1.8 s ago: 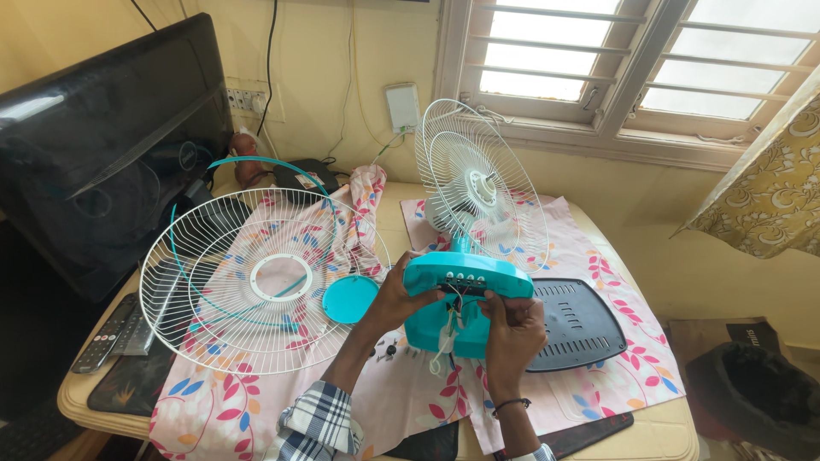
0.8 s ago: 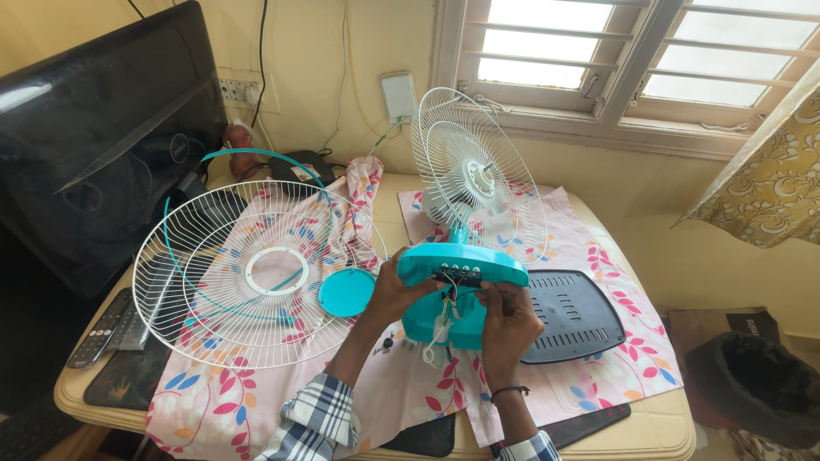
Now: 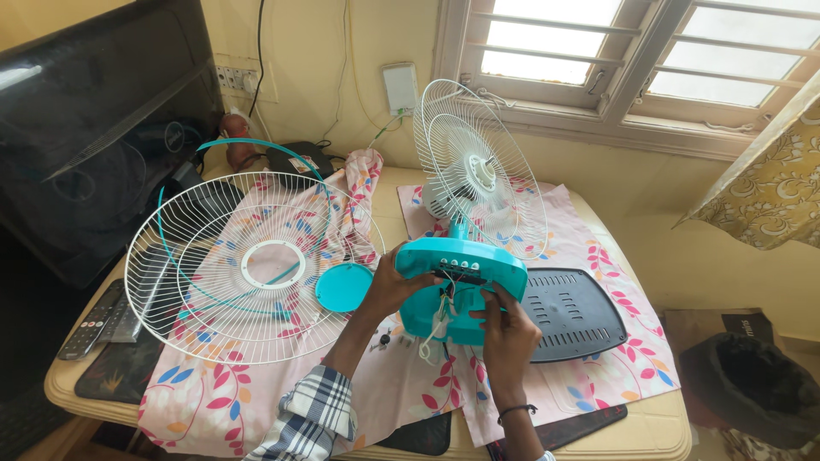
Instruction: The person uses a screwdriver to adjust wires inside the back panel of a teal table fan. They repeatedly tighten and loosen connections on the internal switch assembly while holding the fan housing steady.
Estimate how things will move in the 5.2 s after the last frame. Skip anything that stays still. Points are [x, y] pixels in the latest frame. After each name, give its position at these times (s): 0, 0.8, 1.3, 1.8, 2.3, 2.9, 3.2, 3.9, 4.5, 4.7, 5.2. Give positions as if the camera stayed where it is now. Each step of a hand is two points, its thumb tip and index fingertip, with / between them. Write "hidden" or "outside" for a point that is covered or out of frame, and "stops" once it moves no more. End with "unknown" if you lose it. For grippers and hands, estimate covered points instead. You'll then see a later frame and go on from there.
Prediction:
right hand: [488, 297]/[489, 286] [492, 286]/[483, 288] [492, 286]/[485, 288] [491, 286]/[484, 287] [484, 327]/[481, 321] [420, 357]/[418, 350] [386, 349]/[383, 338] [442, 309]/[466, 278] [443, 310]/[464, 278] [443, 311]/[464, 277] [405, 356]/[401, 343]

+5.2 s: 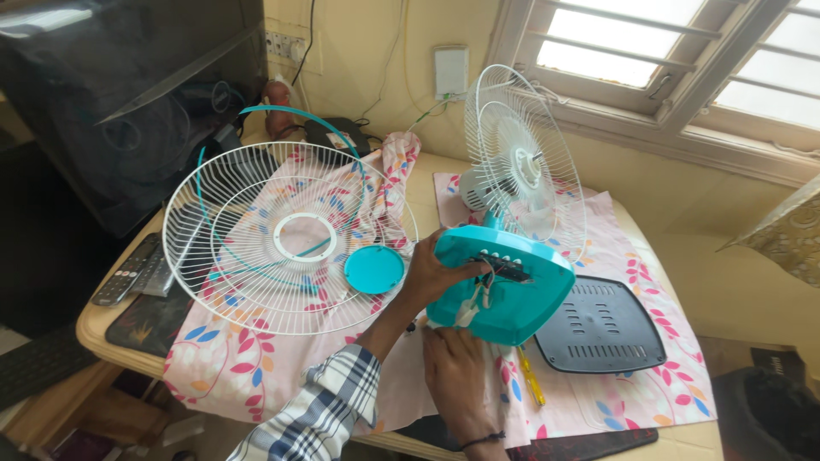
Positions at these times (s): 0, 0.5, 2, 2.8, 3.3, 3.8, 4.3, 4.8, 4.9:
right hand: [430, 349]/[427, 335] [405, 348]/[403, 335] [526, 299]/[528, 291] [495, 303]/[503, 295] [498, 306]/[507, 289] [532, 302]/[534, 297] [532, 293]/[533, 288] [529, 288]/[531, 285] [528, 288]/[530, 284]

